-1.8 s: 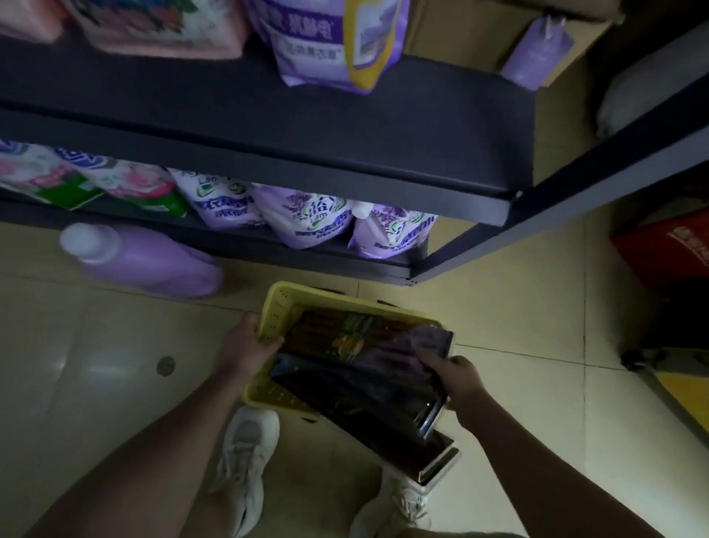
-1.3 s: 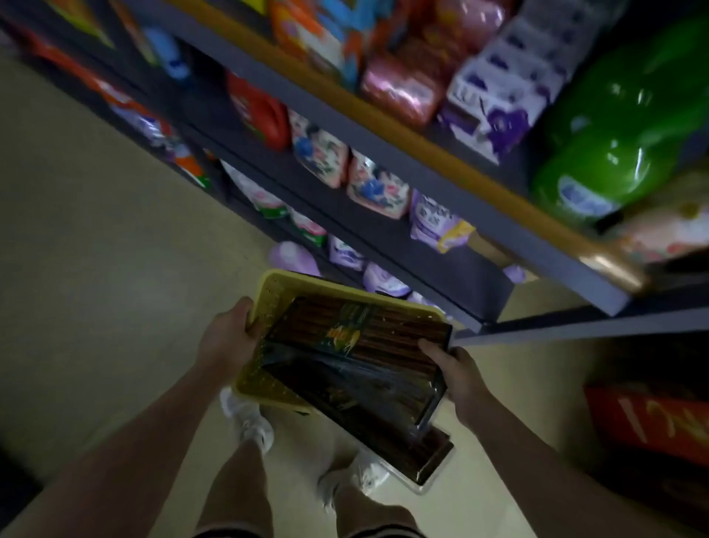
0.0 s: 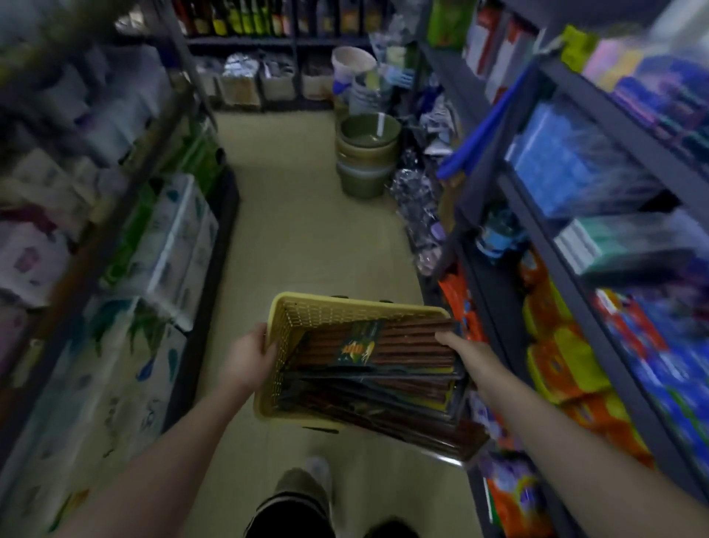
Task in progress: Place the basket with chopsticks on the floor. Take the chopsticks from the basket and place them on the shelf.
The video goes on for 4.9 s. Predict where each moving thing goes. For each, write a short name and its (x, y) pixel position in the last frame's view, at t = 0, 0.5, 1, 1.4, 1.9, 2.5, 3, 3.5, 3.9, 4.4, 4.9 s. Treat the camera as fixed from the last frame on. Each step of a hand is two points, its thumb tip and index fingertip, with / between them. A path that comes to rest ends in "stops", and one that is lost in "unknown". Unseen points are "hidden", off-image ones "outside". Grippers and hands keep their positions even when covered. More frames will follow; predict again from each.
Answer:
yellow plastic basket: (357, 366) (304, 174) (307, 83) (308, 64) (345, 66) (367, 107) (367, 114) stops
pack of brown chopsticks: (374, 346) (314, 164) (313, 77) (315, 60) (353, 64) (373, 107) (372, 113) (365, 78) (356, 89) (355, 67) outside
pack of brown chopsticks: (377, 389) (315, 186) (315, 90) (312, 70) (341, 68) (360, 106) (360, 113) (363, 119) (365, 123) (364, 92) outside
pack of brown chopsticks: (388, 425) (322, 206) (320, 106) (312, 81) (336, 77) (351, 112) (350, 120) (350, 107) (351, 96) stops
left hand: (276, 340)/(273, 333) (253, 157)/(250, 159) (268, 73)/(264, 77) (282, 51)/(282, 53) (334, 50)/(334, 49) (368, 93)/(369, 95) (364, 100)/(366, 103) (369, 80)/(371, 91) (361, 84)/(363, 88) (357, 63)/(362, 65) outside
right hand: (433, 330)/(442, 343) (350, 152)/(354, 168) (339, 65)/(341, 79) (337, 51)/(342, 71) (369, 74)/(366, 76) (381, 115)/(376, 120) (374, 119)/(373, 129) (361, 69)/(362, 68) (370, 122)/(374, 134) (370, 91)/(372, 95) outside

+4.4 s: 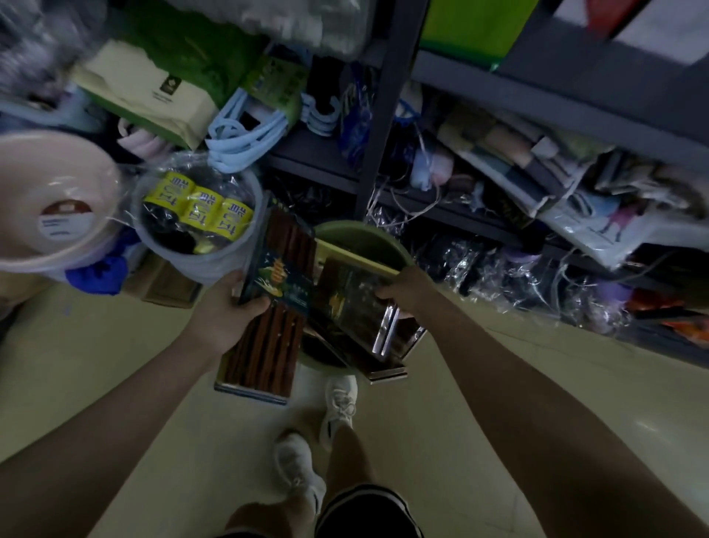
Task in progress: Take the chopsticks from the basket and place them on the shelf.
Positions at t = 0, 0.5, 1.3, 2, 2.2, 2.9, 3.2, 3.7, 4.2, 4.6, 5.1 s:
pack of brown chopsticks: (269, 300) hidden hidden hidden hidden hidden hidden hidden hidden outside outside
pack of brown chopsticks: (352, 305) outside outside hidden hidden hidden hidden hidden hidden hidden hidden
pack of brown chopsticks: hidden (366, 313) (366, 313) (366, 313) (366, 313) (366, 313) (354, 304) (365, 305) (405, 241) hidden hidden
pack of brown chopsticks: (360, 355) (360, 355) (360, 355) (360, 355) (360, 355) (360, 355) (360, 355) (346, 330) (347, 296) (620, 115) hidden
right hand: (373, 292)/(385, 292) outside unknown

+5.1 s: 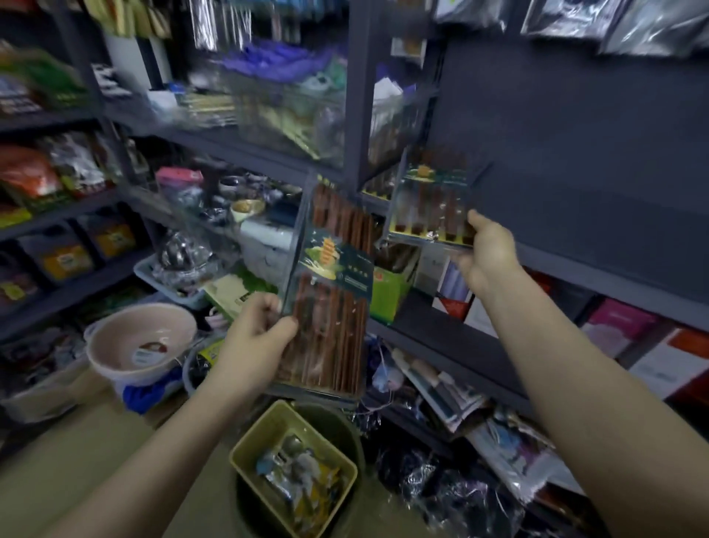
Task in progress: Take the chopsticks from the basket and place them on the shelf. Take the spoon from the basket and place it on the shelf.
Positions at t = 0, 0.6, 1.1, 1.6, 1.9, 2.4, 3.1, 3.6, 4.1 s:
pack of brown chopsticks: (434, 197) (479, 219) (446, 200) (418, 184) (403, 175) hidden hidden hidden hidden
pack of brown chopsticks: (330, 288) (441, 172) (442, 175) (441, 165) (432, 163) stops
packaged spoons with white cards: hidden hidden hidden hidden hidden hidden (291, 466) (311, 471) (317, 410)
packaged spoons with yellow and white cards: hidden hidden hidden hidden hidden hidden (319, 470) (321, 460) (355, 397)
left hand: (296, 316)/(285, 318) (400, 160)/(398, 147) (417, 194)/(419, 165) (390, 176)/(405, 145) (332, 267)/(349, 253) (239, 441)/(253, 430) (281, 480)/(294, 466) (300, 482)/(305, 480) (297, 420)/(304, 410)
right hand: (463, 212)/(458, 210) (491, 188)/(468, 193) (431, 204)/(469, 183) (442, 213)/(460, 204) (391, 293)/(392, 299) (300, 466)/(306, 465) (324, 471)/(328, 472) (324, 467)/(329, 471) (351, 414)/(355, 420)

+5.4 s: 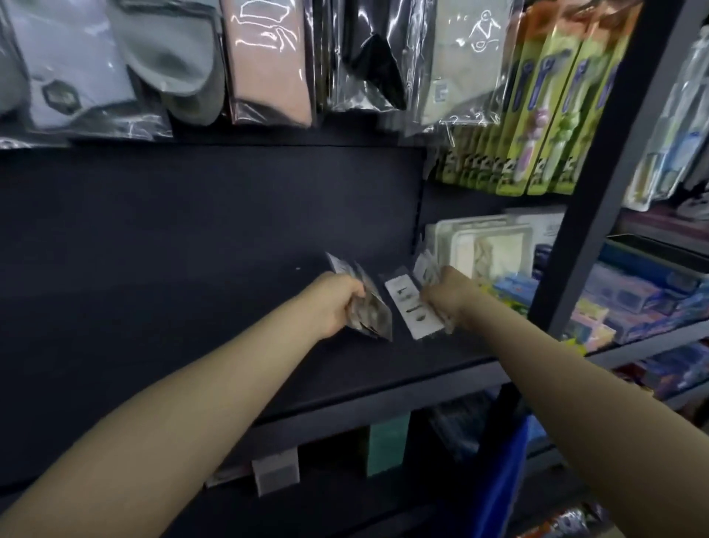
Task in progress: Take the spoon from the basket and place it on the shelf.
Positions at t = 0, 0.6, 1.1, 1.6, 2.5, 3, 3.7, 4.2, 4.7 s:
packaged spoons with white cards: (362, 300) (386, 310) hidden hidden hidden hidden hidden hidden (384, 315)
packaged spoons with yellow and white cards: (419, 297) (412, 281) hidden hidden hidden hidden hidden hidden (406, 388)
left hand: (358, 299)/(368, 291) (373, 314)/(369, 294) outside unknown
right hand: (421, 293)/(431, 285) (402, 299)/(395, 295) outside outside outside outside outside outside (318, 521)/(330, 537)

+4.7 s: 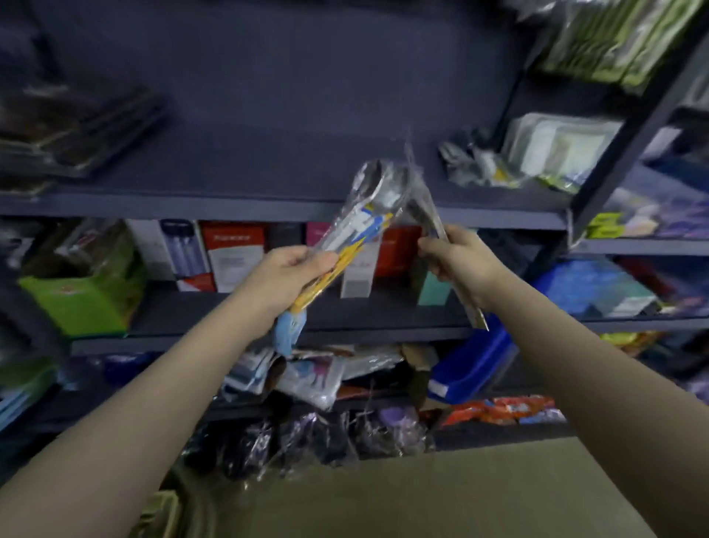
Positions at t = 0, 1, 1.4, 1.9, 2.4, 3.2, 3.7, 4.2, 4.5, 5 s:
packaged spoons with blue and yellow cards: (338, 250) (437, 159) (450, 151) (435, 157) stops
bunch of packaged spoons with yellow cards: (441, 238) (484, 173) (486, 151) (484, 159) stops
bunch of packaged spoons with white cards: hidden hidden hidden hidden hidden outside outside outside (125, 508) (196, 343)
left hand: (331, 258)/(332, 271) (446, 158)/(444, 150) (456, 168)/(453, 151) (279, 382)/(280, 367) outside outside unknown
right hand: (418, 243)/(425, 249) (479, 143)/(482, 161) (476, 179)/(471, 160) (332, 339)/(325, 340) (117, 491)/(127, 495) outside/(155, 526) (158, 534)/(162, 534) outside (56, 526)/(34, 523) (89, 337)/(80, 334)

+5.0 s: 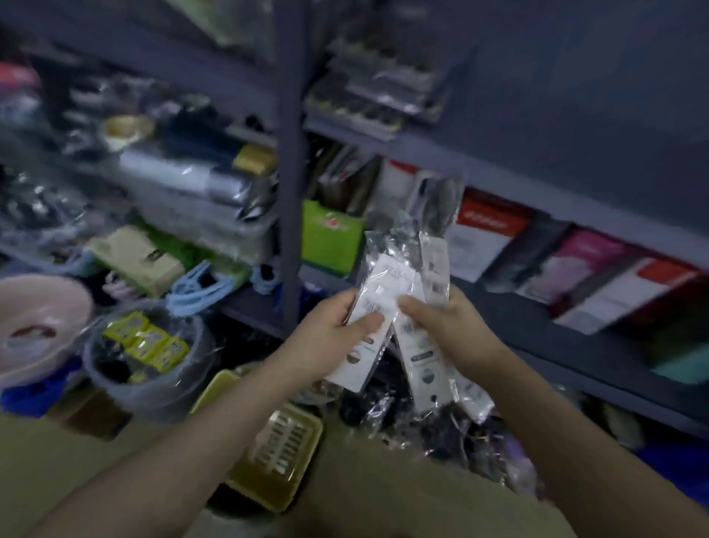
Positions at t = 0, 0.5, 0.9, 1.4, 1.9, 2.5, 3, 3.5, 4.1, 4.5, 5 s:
packaged spoons with white and blue labels: (371, 316) hidden outside outside outside outside outside stops
bunch of packaged spoons with white cards: (427, 322) outside (684, 182) (641, 204) stops
packaged spoon with blue tag: hidden hidden hidden hidden outside outside outside (704, 176) outside (702, 155) (662, 161)
packaged spoon with blue tag: hidden hidden hidden hidden outside outside outside outside outside outside (654, 163)
left hand: (383, 309)/(390, 302) outside outside outside (707, 168)/(695, 138) outside outside (672, 173)/(687, 160) outside outside (664, 151)/(652, 147)
right hand: (398, 301)/(394, 295) outside outside outside outside outside outside outside outside outside outside/(686, 162)

